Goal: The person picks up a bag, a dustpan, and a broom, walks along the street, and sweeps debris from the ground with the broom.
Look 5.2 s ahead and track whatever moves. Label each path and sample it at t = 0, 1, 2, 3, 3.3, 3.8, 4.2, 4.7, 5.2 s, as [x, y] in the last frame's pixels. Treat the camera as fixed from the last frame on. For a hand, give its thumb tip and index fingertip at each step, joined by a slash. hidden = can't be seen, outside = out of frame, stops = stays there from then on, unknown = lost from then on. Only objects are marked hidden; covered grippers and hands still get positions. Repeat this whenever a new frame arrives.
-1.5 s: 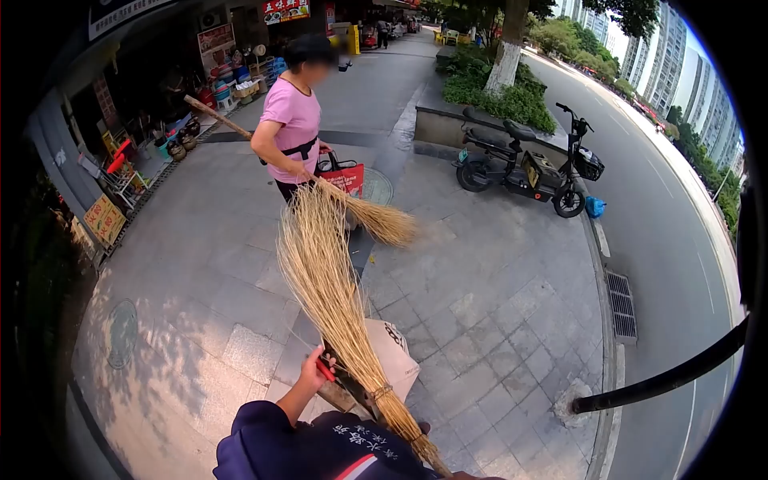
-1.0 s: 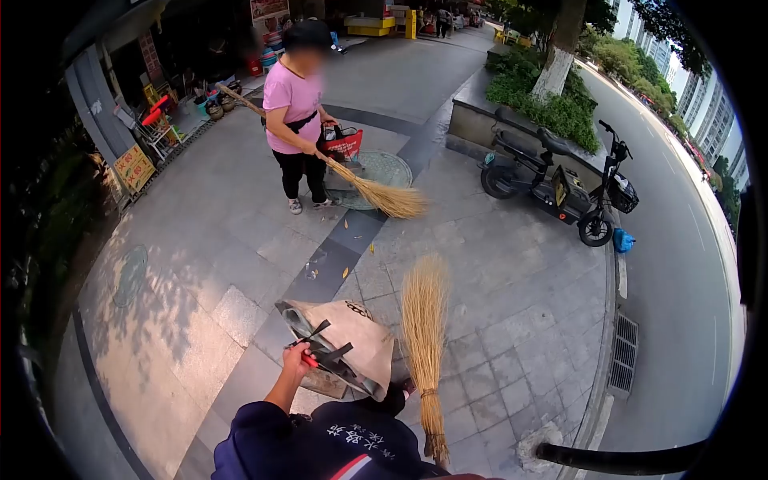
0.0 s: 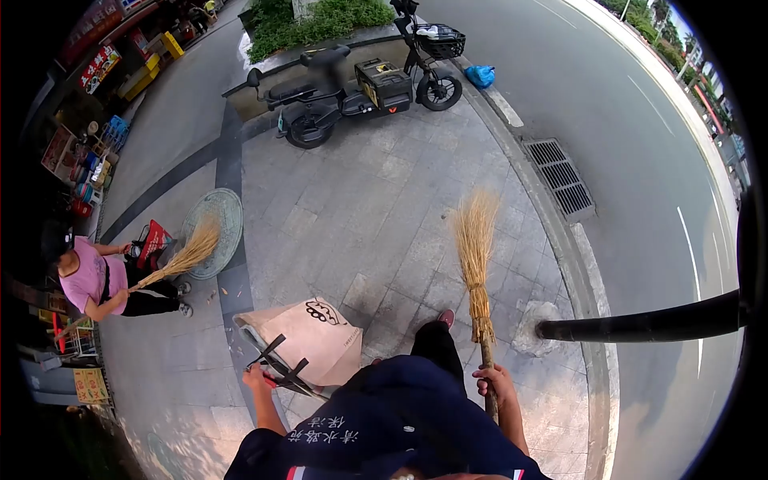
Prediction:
straw broom with wooden handle: [479, 300] [552, 132] [552, 58] [550, 41] [541, 20] [541, 13] outside outside outside
beige tote bag with black straps: [305, 344] [407, 166] [475, 92] [511, 50] [510, 40] [515, 7] outside outside outside
metal dustpan with red grip: [300, 386] [405, 196] [482, 103] [529, 58] [526, 49] [524, 14] outside outside outside
left hand: [257, 363]/[257, 366] [355, 179]/[368, 177] [463, 94]/[470, 94] [511, 47]/[516, 48] [511, 40]/[513, 41] [512, 5]/[510, 3] outside outside outside
right hand: [479, 374]/[482, 368] [565, 167]/[567, 173] [567, 73]/[567, 76] [567, 52]/[567, 53] [558, 33]/[557, 34] [556, 25]/[555, 25] [539, 5]/[535, 6] outside outside

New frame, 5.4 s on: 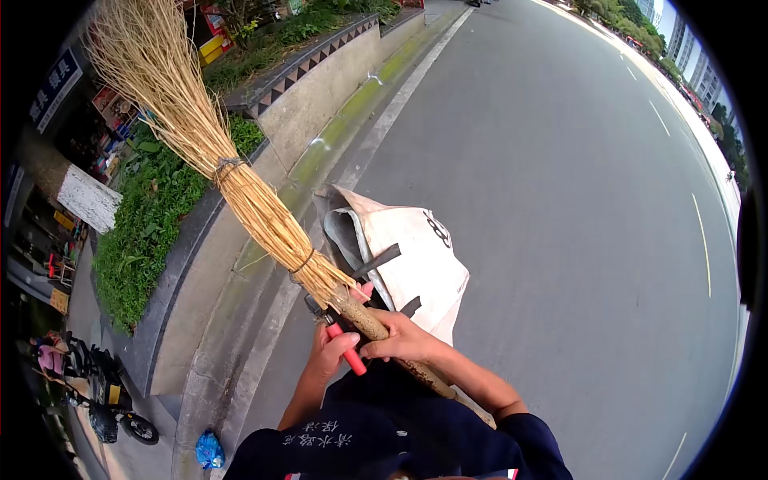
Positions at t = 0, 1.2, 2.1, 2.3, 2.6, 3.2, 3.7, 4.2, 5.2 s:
straw broom with wooden handle: [286, 240] [477, 40] [428, 17] [435, 11] [439, 9] [451, 7] outside outside [488, 7]
beige tote bag with black straps: [402, 264] [475, 72] [462, 28] [463, 20] [458, 16] [462, 11] [466, 0] [474, 3] [465, 2]
metal dustpan with red grip: [326, 310] [415, 86] [455, 23] [462, 17] [459, 14] [458, 9] outside [476, 3] [462, 0]
left hand: [354, 341]/[358, 291] [386, 64]/[385, 65] [453, 24]/[455, 25] [457, 17]/[459, 20] [458, 14]/[460, 17] [463, 12]/[464, 13] outside/[463, 1] [473, 3]/[476, 5] outside
right hand: [366, 353]/[350, 327] [499, 68]/[492, 67] [459, 29]/[455, 28] [461, 21]/[459, 17] [462, 18]/[460, 14] [469, 13]/[468, 11] outside [475, 1]/[475, 1] [489, 8]/[490, 9]

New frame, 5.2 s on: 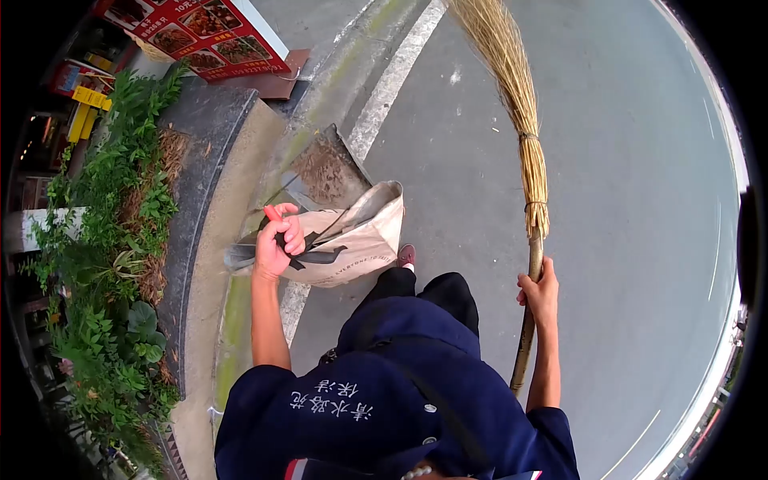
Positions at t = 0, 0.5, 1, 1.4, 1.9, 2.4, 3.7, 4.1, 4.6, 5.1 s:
straw broom with wooden handle: [535, 210] [483, 192] [545, 164] [513, 200] [573, 217] [602, 178] [604, 222] [617, 224] [607, 310] [621, 305]
beige tote bag with black straps: [336, 240] [288, 222] [383, 290] [425, 287] [426, 311] [412, 233] [438, 239] [443, 309] [477, 338] [484, 345]
metal dustpan with red grip: [326, 174] [339, 173] [405, 231] [446, 225] [445, 260] [449, 223] [474, 220] [473, 282] [503, 316] [512, 323]
left hand: [287, 223]/[294, 211] [296, 211]/[300, 218] [348, 294]/[363, 301] [401, 299]/[414, 308] [413, 293]/[418, 293] [435, 242]/[434, 251] [452, 266]/[452, 275] [463, 320]/[462, 326] [499, 343]/[496, 350] [504, 353]/[499, 357]
right hand: [526, 277]/[533, 264] [517, 238]/[514, 230] [566, 197]/[564, 194] [555, 227]/[546, 221] [599, 255]/[595, 247] [615, 209]/[613, 197] [624, 259]/[619, 250] [634, 262]/[632, 251] [639, 350]/[635, 337] [651, 345]/[647, 332]

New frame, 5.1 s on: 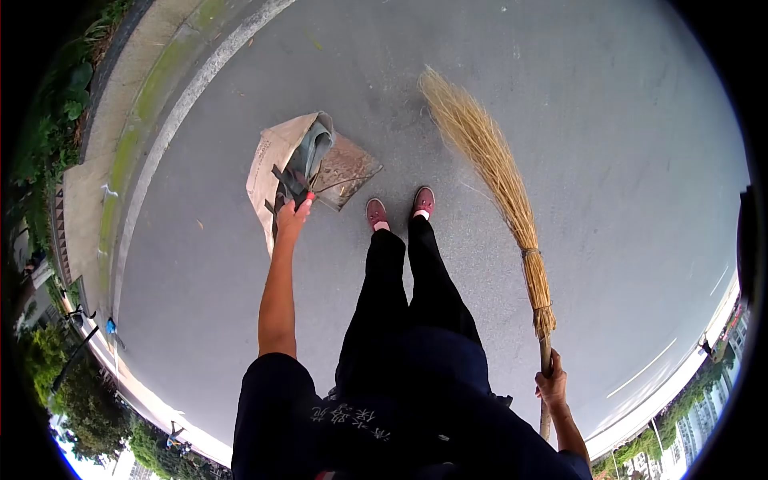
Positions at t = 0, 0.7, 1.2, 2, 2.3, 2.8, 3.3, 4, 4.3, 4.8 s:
straw broom with wooden handle: [534, 276] [294, 260] [312, 207] outside hidden hidden hidden hidden hidden hidden
beige tote bag with black straps: [288, 172] [259, 271] [249, 251] outside hidden hidden hidden hidden hidden hidden
metal dustpan with red grip: [347, 170] [332, 216] [294, 168] outside hidden hidden hidden hidden hidden hidden
left hand: [309, 201]/[306, 206] [207, 235]/[237, 211] [198, 193]/[213, 184] unknown
right hand: [542, 377]/[549, 351] [390, 321]/[365, 286] [457, 333]/[455, 312] unknown

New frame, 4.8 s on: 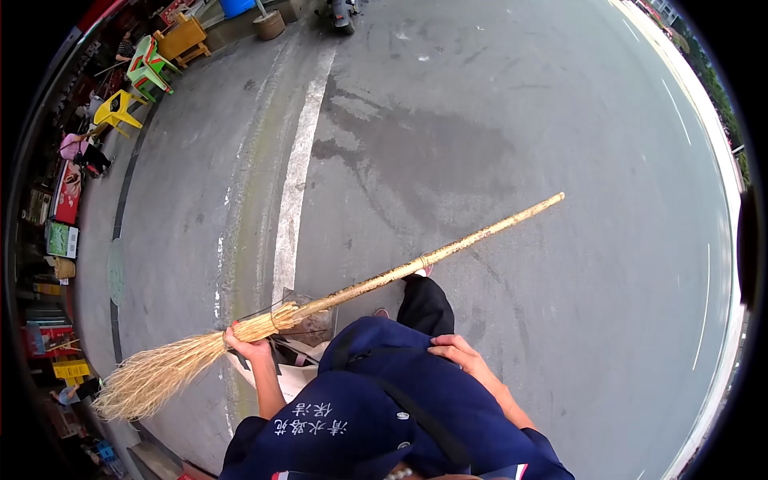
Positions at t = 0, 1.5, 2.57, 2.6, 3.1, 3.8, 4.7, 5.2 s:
straw broom with wooden handle: [306, 311] outside outside outside outside outside outside outside
beige tote bag with black straps: [286, 370] outside outside outside outside outside outside outside
metal dustpan with red grip: [306, 322] outside outside outside outside outside outside outside
left hand: [226, 329]/[234, 321] outside outside outside outside outside outside outside

